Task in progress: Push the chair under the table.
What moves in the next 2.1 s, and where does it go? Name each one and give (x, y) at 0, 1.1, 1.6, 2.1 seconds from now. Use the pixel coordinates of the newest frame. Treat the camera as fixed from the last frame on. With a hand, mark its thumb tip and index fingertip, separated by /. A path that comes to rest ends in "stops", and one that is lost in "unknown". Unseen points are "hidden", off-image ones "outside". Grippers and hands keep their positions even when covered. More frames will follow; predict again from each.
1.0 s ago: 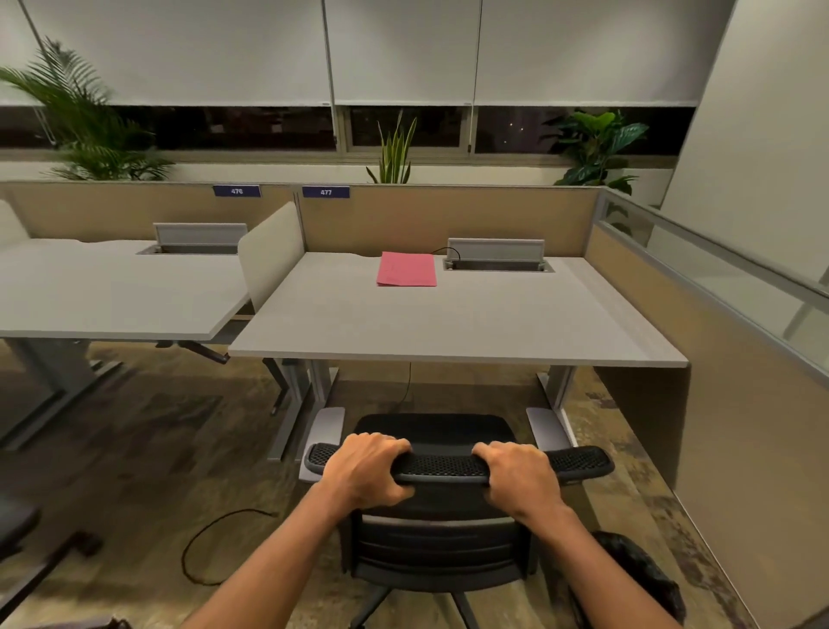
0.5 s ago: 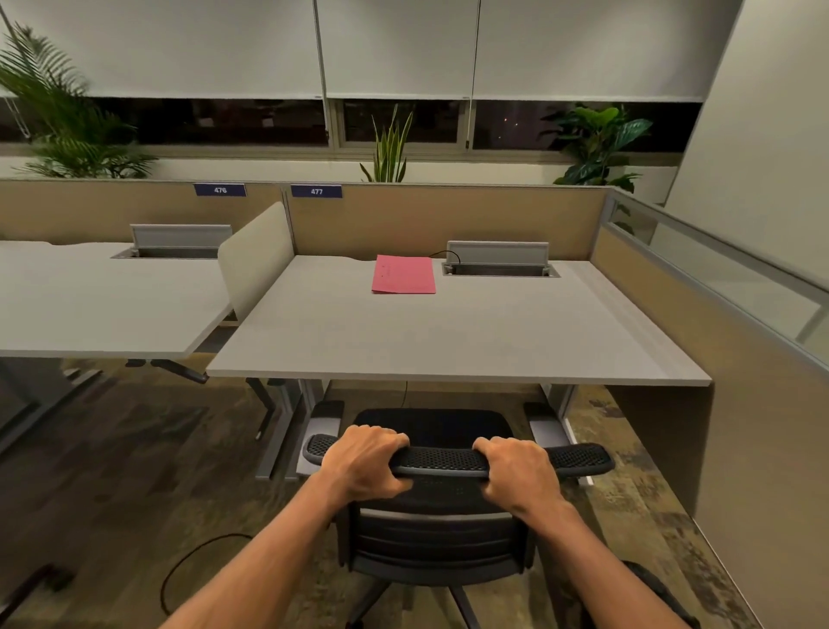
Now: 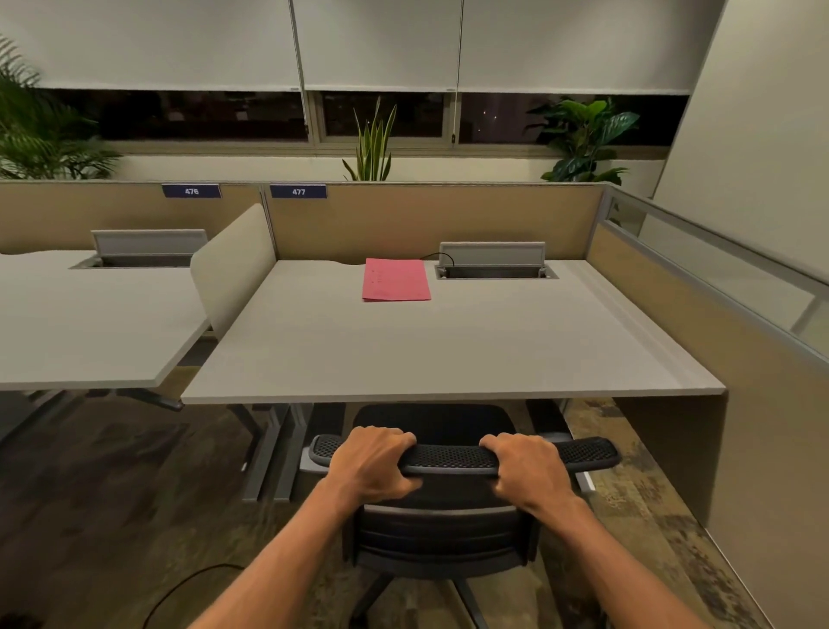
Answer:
black office chair: (444, 498) (459, 466) (462, 466) (467, 468)
left hand: (422, 472)/(409, 453) (441, 444)/(427, 423) (442, 443)/(426, 421) (461, 430)/(428, 419)
right hand: (485, 466)/(477, 447) (496, 434)/(484, 409) (474, 443)/(481, 407) (476, 427)/(482, 407)

